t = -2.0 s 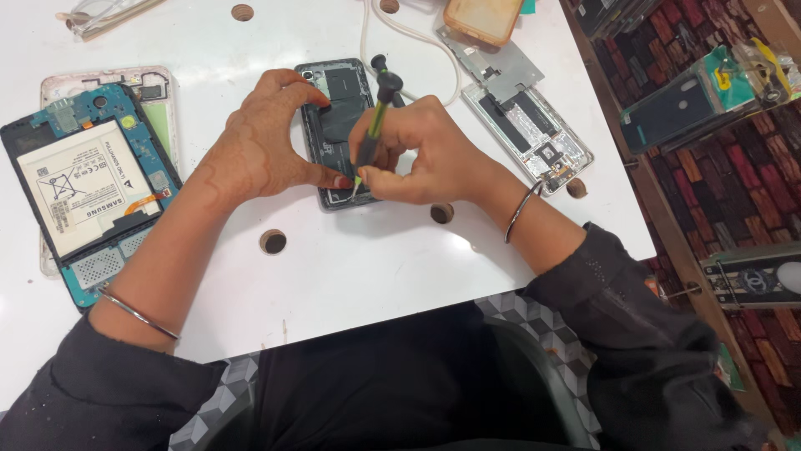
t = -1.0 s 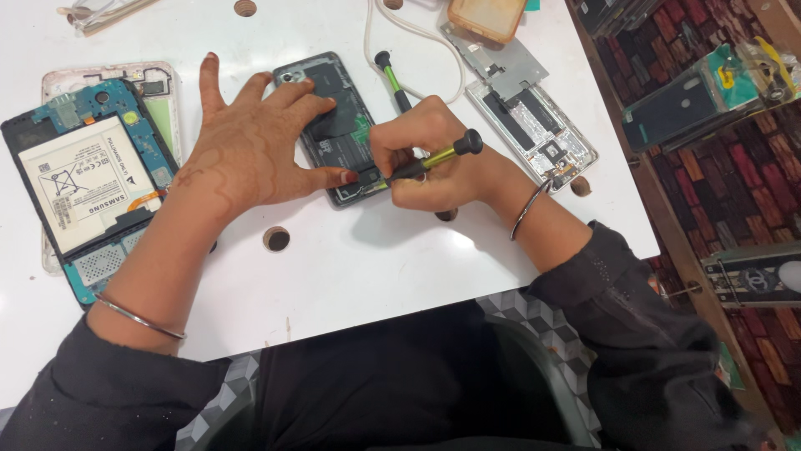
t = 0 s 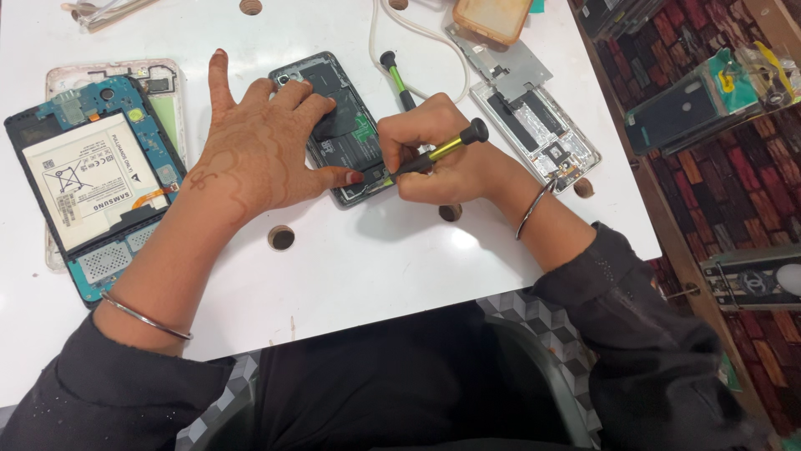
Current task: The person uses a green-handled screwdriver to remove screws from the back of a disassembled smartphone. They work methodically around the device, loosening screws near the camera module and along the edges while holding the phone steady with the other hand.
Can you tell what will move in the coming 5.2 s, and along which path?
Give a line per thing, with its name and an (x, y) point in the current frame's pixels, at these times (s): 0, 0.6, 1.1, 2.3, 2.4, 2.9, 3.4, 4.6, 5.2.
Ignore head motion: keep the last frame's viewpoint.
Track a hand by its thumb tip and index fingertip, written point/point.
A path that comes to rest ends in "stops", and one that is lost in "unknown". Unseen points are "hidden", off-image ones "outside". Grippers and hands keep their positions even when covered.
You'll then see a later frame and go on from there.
green and black screwdriver: (433, 155) (438, 152) (436, 136) (408, 134) (395, 110) (372, 86) (364, 106) (366, 144) (380, 145)
black smartphone with its back removed: (332, 129) (334, 132) (339, 137) (334, 128) (336, 129) (338, 131) (337, 131) (329, 130) (344, 147)
left hand: (358, 185)/(330, 113) (361, 190)/(330, 116) (366, 191)/(334, 119) (357, 191)/(328, 114) (353, 190)/(328, 114) (341, 201)/(325, 113) (341, 202)/(325, 116) (341, 204)/(325, 115) (339, 218)/(341, 123)
right hand: (406, 179)/(408, 170) (406, 176)/(419, 167) (406, 183)/(428, 159) (387, 175)/(382, 166) (363, 150)/(359, 141) (368, 127)/(393, 12) (359, 147)/(373, 40) (358, 175)/(370, 108) (376, 161)/(411, 105)

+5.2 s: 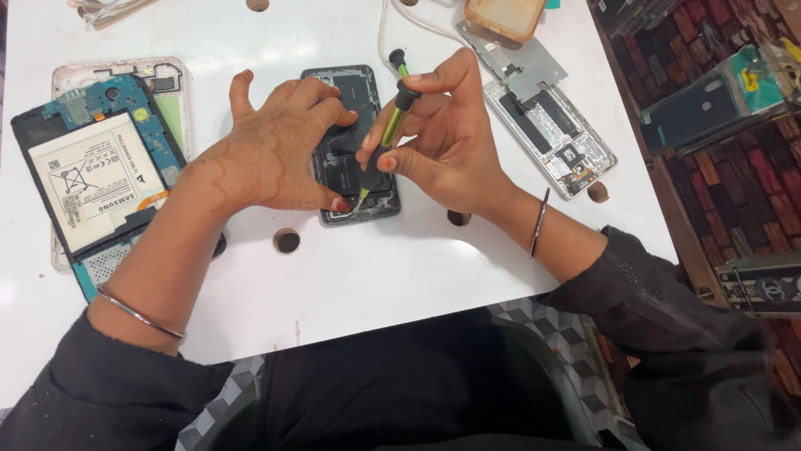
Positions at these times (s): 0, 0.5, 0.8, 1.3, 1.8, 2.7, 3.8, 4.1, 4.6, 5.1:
green and black screwdriver: (386, 143) (383, 165) (368, 167) (373, 171) (369, 172) (358, 178) (381, 126) (383, 129) (378, 137) (383, 160)
right hand: (381, 159)/(417, 103) (368, 192)/(403, 136) (359, 189)/(381, 140) (373, 194)/(394, 149) (370, 186)/(387, 147) (354, 226)/(358, 149) (372, 161)/(387, 58) (375, 163)/(377, 64) (376, 167)/(381, 93) (388, 172)/(394, 127)

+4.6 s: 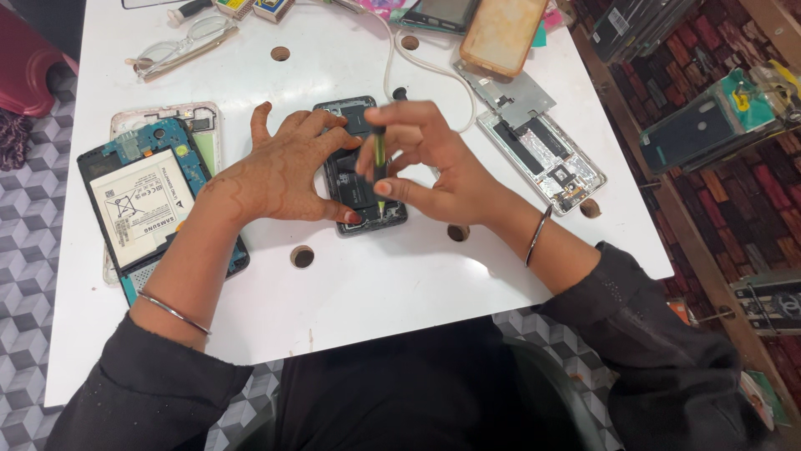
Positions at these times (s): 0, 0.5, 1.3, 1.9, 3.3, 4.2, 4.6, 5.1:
green and black screwdriver: (379, 163) (384, 183) (404, 121) (411, 117) (418, 96) (408, 104) stops
black smartphone with its back removed: (360, 167) (359, 165) (360, 167) (341, 159) (336, 170) stops
left hand: (351, 230)/(353, 149) (351, 232)/(353, 148) (350, 231)/(356, 141) (353, 194)/(312, 132) (350, 216)/(361, 147) (381, 207)/(383, 172) (382, 199)/(389, 173) (383, 187)/(391, 175)
right hand: (380, 189)/(380, 124) (390, 193)/(392, 153) (410, 125)/(429, 85) (409, 122)/(419, 67) (394, 129)/(432, 46) (411, 121)/(420, 60) (413, 120)/(418, 49) (405, 125)/(408, 52)

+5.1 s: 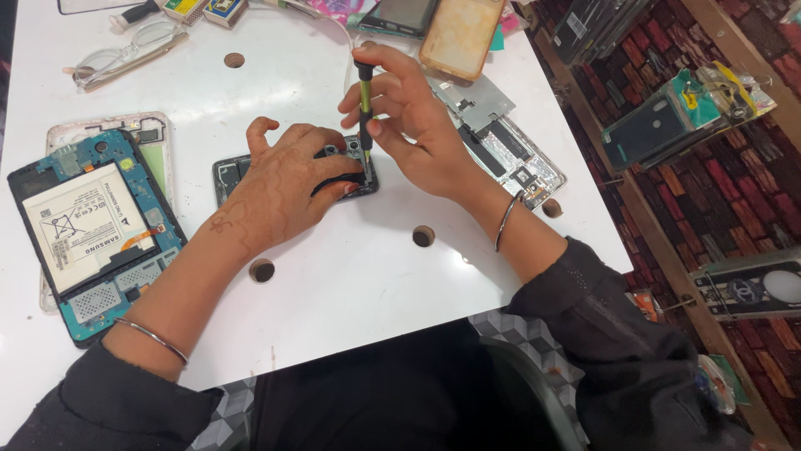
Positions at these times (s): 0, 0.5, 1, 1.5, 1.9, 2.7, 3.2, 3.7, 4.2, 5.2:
green and black screwdriver: (365, 110) (363, 107) (369, 110) (374, 105) (377, 95) stops
black smartphone with its back removed: (297, 177) (296, 178) (296, 177) (296, 178) (294, 179) (308, 184) stops
left hand: (349, 194)/(357, 182) (328, 184)/(355, 180) (302, 183)/(355, 180) (358, 196)/(357, 178) (328, 163)/(328, 169) (196, 128)/(214, 135) (204, 141)/(214, 145) (190, 130)/(204, 137) (348, 227)/(335, 156) (352, 236)/(333, 167)
right hand: (366, 132)/(364, 60) (360, 129)/(365, 60) (381, 133)/(376, 68) (373, 127)/(392, 55) (370, 120)/(398, 47) (376, 125)/(367, 43) (377, 121)/(374, 41) (370, 122)/(372, 44) (363, 111)/(396, 44) (359, 112)/(381, 45)

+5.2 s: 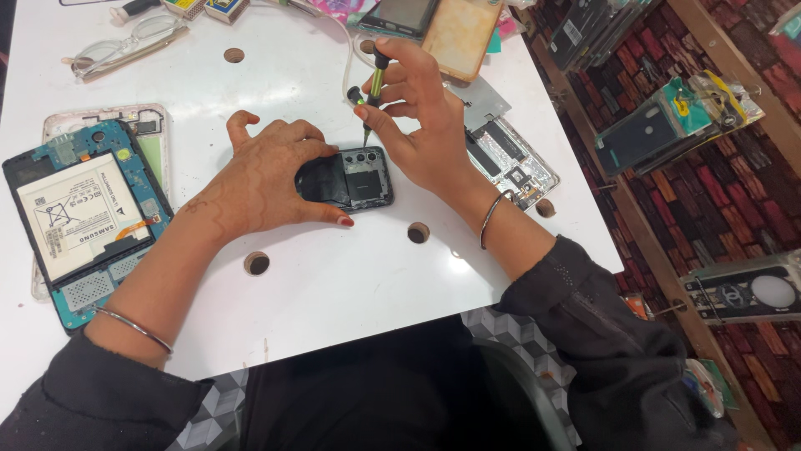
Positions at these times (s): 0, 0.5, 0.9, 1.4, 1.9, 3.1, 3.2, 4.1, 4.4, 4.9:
left hand: (349, 233)/(332, 164) (350, 233)/(333, 165) (351, 234)/(330, 164) (351, 232)/(330, 163) (352, 231)/(331, 166) (354, 236)/(334, 164) (351, 238)/(335, 168) (349, 234)/(338, 144) stops
right hand: (360, 110)/(384, 43) (360, 112)/(384, 43) (357, 119)/(373, 60) (357, 122)/(362, 62) (368, 107)/(380, 58) (366, 109)/(391, 40) (359, 113)/(390, 43) (363, 127)/(394, 69) (375, 112)/(401, 61) (363, 118)/(387, 70)

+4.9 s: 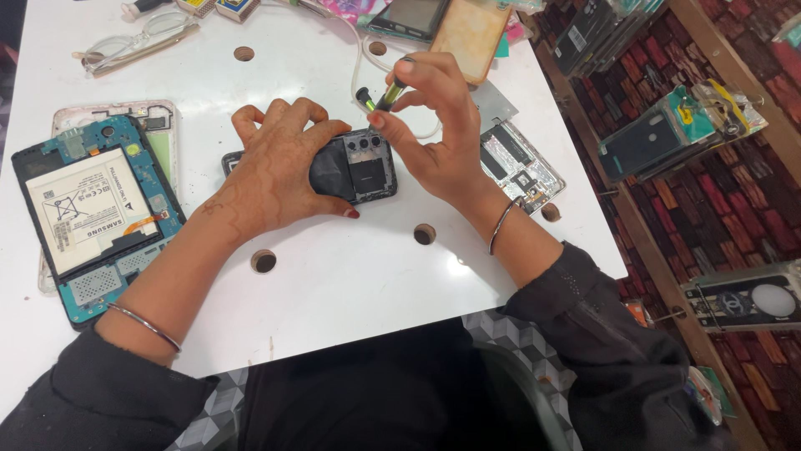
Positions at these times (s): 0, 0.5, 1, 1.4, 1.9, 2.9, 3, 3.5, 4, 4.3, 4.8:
green and black screwdriver: (389, 98) (395, 94) (394, 95) (393, 93) (388, 95) (386, 97) (388, 95) (388, 95) (374, 101) (372, 102) (364, 103)
black smartphone with its back removed: (310, 172) (309, 172) (308, 172) (310, 172) (311, 173) (319, 193) stops
left hand: (356, 228)/(349, 136) (356, 227)/(349, 137) (356, 226)/(351, 139) (355, 225)/(352, 139) (353, 225)/(347, 140) (360, 224)/(349, 155) (361, 198)/(351, 151) (321, 152)/(318, 155) (191, 124)/(181, 143) (188, 129)/(193, 142) (204, 132)/(213, 146)
right hand: (375, 116)/(403, 68) (390, 111)/(422, 60) (387, 111)/(420, 65) (384, 117)/(418, 66) (392, 105)/(413, 67) (385, 108)/(409, 57) (385, 107)/(414, 56) (386, 109)/(423, 56) (376, 115)/(398, 66) (372, 117)/(394, 66) (355, 121)/(380, 63)

